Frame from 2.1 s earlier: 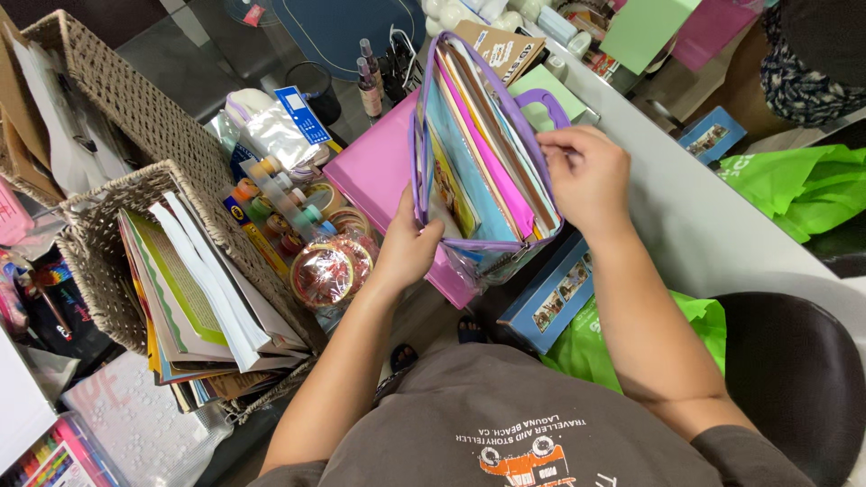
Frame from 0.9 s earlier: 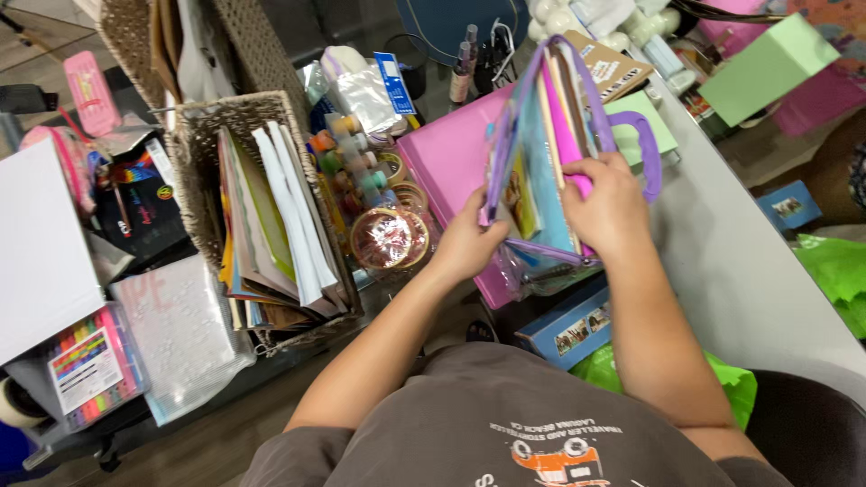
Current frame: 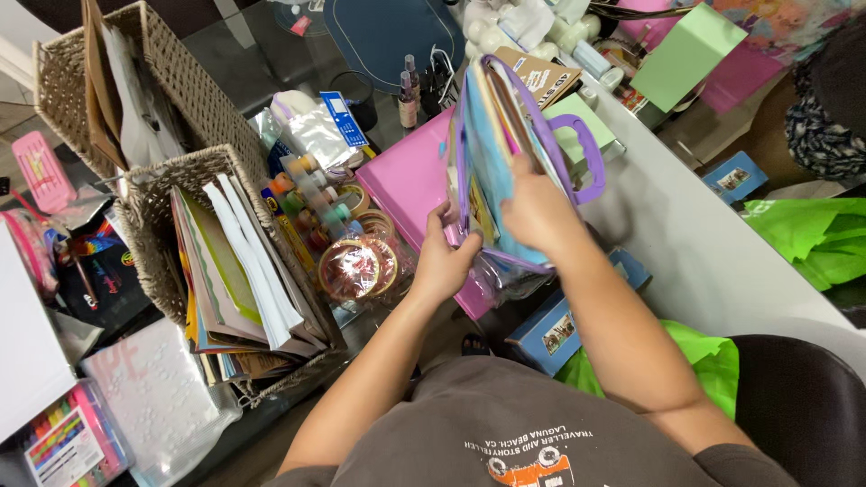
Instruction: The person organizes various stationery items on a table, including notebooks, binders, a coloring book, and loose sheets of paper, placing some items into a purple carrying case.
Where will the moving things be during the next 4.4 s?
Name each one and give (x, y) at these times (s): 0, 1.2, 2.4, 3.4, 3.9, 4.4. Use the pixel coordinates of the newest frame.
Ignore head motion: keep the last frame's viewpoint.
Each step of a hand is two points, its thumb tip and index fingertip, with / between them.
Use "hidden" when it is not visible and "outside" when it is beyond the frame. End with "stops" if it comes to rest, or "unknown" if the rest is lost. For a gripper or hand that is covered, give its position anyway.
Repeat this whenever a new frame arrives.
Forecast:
clear carrying case with purple handles: (511, 176) (431, 235) (359, 337) stops
spiral sketchbook with pastel cover: (503, 119) (575, 105) (359, 205) (369, 168) (355, 182) (369, 165)
pack of premium colored paper: (487, 156) (655, 66) (469, 191) (479, 226) (469, 201) (709, 141)
left hand: (477, 234)/(445, 203) (435, 271)/(393, 241) (385, 238)/(393, 221) (402, 237)/(393, 222) (364, 226)/(369, 226) (331, 224)/(330, 216)
right hand: (507, 202)/(521, 163) (551, 166)/(511, 152) (529, 214)/(524, 175) (573, 179)/(568, 154) (535, 226)/(536, 209) (723, 189)/(732, 174)

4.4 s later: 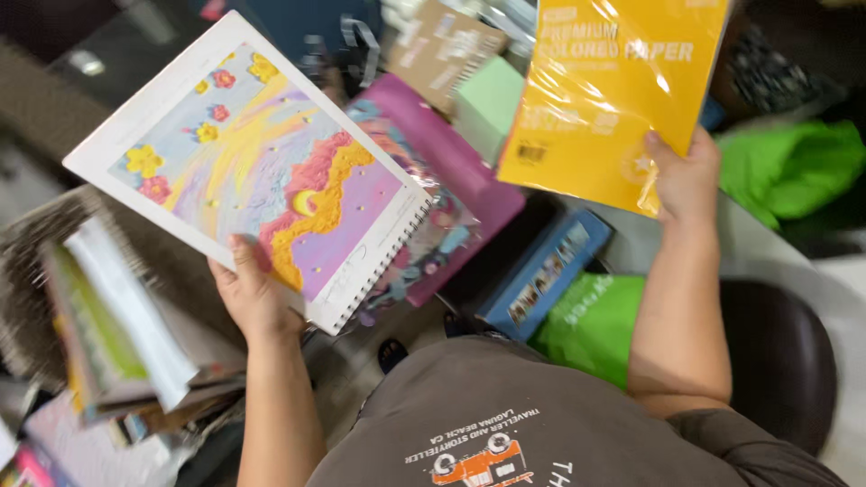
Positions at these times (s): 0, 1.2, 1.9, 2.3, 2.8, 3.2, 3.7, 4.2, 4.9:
spiral sketchbook with pastel cover: (250, 173) (384, 176) (253, 130) (160, 124) (111, 308) (113, 322) (72, 321) (108, 305) (156, 304)
pack of premium colored paper: (616, 88) (570, 298) (509, 315) stops
left hand: (236, 239)/(236, 230) (339, 194)/(342, 190) (287, 273)/(264, 246) (147, 379)/(58, 369) (147, 378)/(94, 358) (165, 371)/(112, 344) (165, 369)/(113, 339) (166, 369)/(107, 338) (172, 376)/(136, 367)
right hand: (646, 134)/(654, 116) (581, 319)/(631, 312) (379, 198)/(369, 168) (336, 152)/(310, 91) (162, 222)/(21, 102) (57, 276)/(54, 271) (77, 327)/(63, 308) (80, 279)/(69, 260) (257, 236)/(248, 202)

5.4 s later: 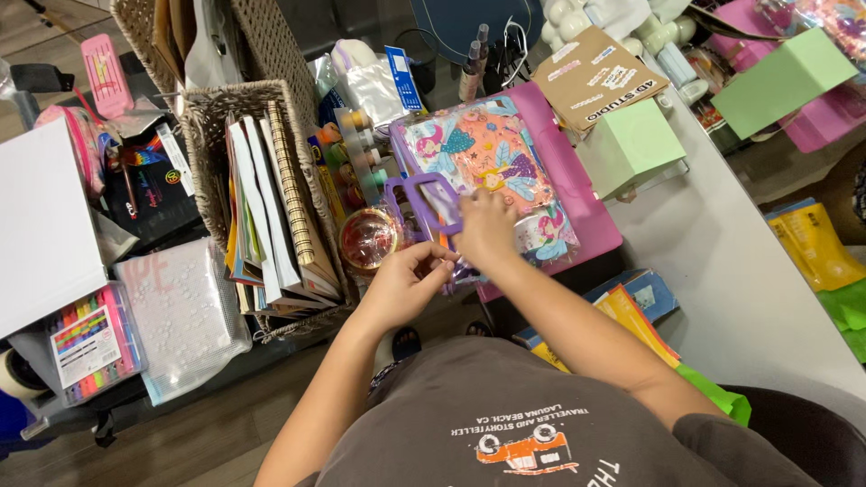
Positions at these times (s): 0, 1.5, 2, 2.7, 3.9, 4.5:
clear carrying case with purple handles: (484, 183) (530, 173) (564, 144) (579, 143) (590, 148) (583, 165)
clear zip bag with tape rolls: hidden hidden hidden (550, 151) (602, 108) (664, 93)
left hand: (449, 268)/(452, 264) (493, 216)/(484, 230) (500, 187)/(485, 203) (511, 189)/(497, 203) (523, 187)/(506, 198) (516, 190)/(504, 195)
right hand: (454, 241)/(463, 205) (604, 148)/(605, 154) (600, 157)/(603, 145) (570, 183)/(584, 137) (627, 140)/(639, 134) (734, 115)/(726, 105)

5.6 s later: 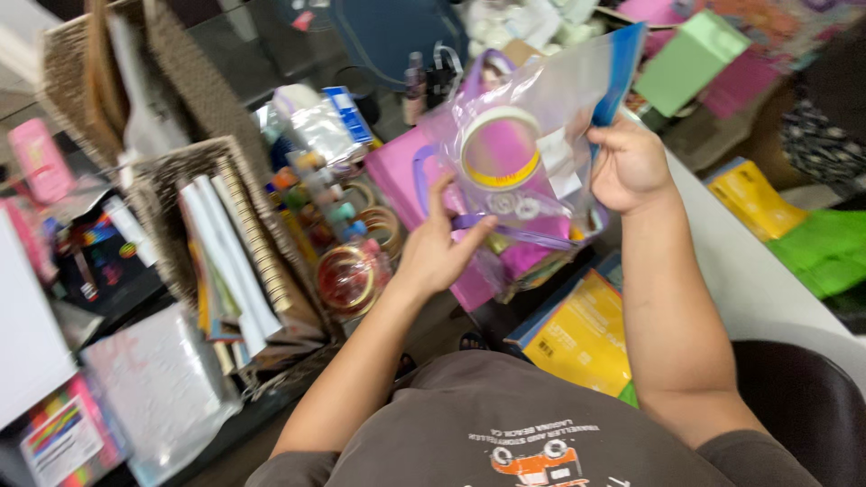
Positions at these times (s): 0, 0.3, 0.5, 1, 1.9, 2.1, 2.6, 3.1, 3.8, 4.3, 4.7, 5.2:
clear carrying case with purple handles: (507, 189) (508, 222) (509, 213) (524, 168) (496, 261) (490, 273) (490, 273) (546, 163) (564, 160) (573, 146) (555, 145) (537, 148)
clear zip bag with tape rolls: (534, 142) (475, 92) (378, 87) (338, 155) stops
green Gudetama spiral diary: (498, 237) (498, 237) (498, 237) (483, 166) (498, 132) (476, 136) (496, 162) (734, 183) (592, 335) stops
left hand: (489, 224)/(443, 174) (498, 244)/(456, 188) (492, 254)/(476, 202) (478, 246)/(474, 219) (460, 213)/(452, 214) (442, 207)/(436, 201) (453, 198)/(454, 182) (517, 213)/(499, 216) (500, 221)/(491, 217) (489, 226)/(492, 221) stops
right hand: (596, 130)/(579, 107) (540, 68)/(527, 36) (431, 57)/(424, 42) (494, 187)/(500, 178) (559, 143)/(547, 126) (541, 147)/(527, 129) (568, 150)/(548, 146) (749, 211)/(755, 200) (635, 285)/(645, 280) (544, 227)/(540, 188) (538, 228)/(539, 188) (529, 190)/(536, 169)

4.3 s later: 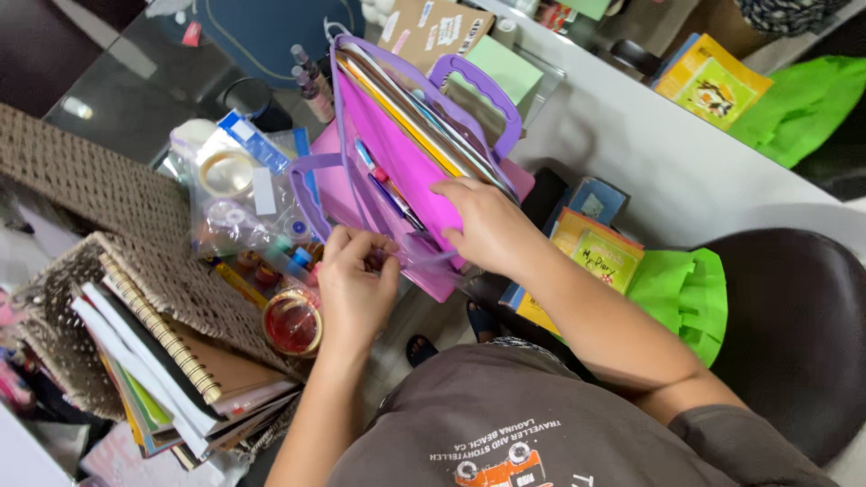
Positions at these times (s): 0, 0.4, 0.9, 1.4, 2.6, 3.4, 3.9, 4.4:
clear carrying case with purple handles: (419, 156) (400, 162) (382, 172) (380, 169) (386, 175) (395, 185) (385, 195) (398, 256)
yellow Kodak photo paper pack: (409, 129) (409, 129) (409, 129) (409, 129) (406, 133) (404, 163) (399, 145) (439, 33)
left hand: (389, 255)/(388, 249) (394, 259)/(395, 247) (392, 257)/(392, 246) (398, 254)/(396, 246) (398, 254)/(390, 244) (391, 254)/(382, 234) (384, 253)/(376, 232) (370, 264)/(362, 245)
right hand: (452, 230)/(434, 190) (443, 237)/(428, 193) (420, 197)/(421, 171) (410, 216)/(407, 196) (436, 200)/(430, 178) (428, 213)/(425, 174) (428, 197)/(436, 169) (484, 101)/(495, 61)

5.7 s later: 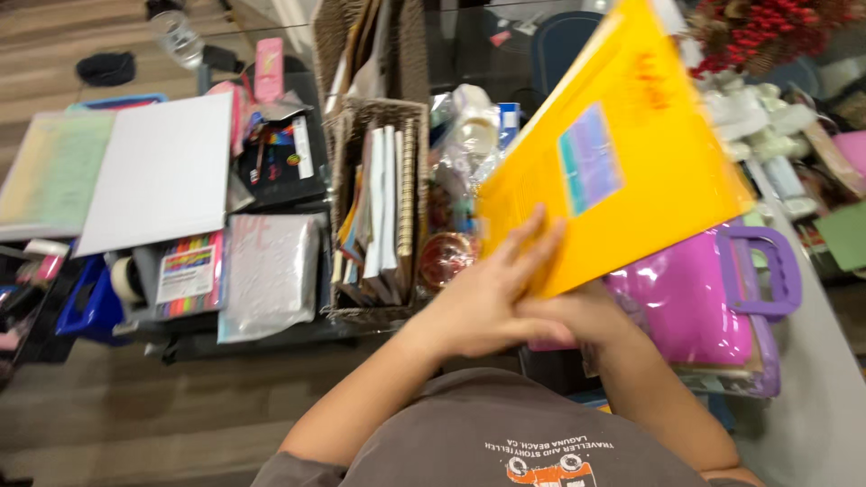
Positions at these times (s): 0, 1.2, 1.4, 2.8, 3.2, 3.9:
yellow Kodak photo paper pack: (609, 162) (393, 161) (381, 146) (392, 160) (389, 156) (416, 186)
woven wicker file basket: (379, 210) (385, 200) (381, 196) (391, 184) (387, 186) (406, 188)
left hand: (557, 336)/(547, 232) (379, 255)/(330, 199) (375, 260)/(329, 199) (401, 248)/(391, 209) (397, 234)/(389, 204) (382, 287)/(365, 240)
right hand: (525, 280)/(525, 233) (386, 256)/(407, 196) (394, 257)/(407, 195) (421, 294)/(430, 273) (421, 303)/(426, 301) (417, 299)/(423, 297)

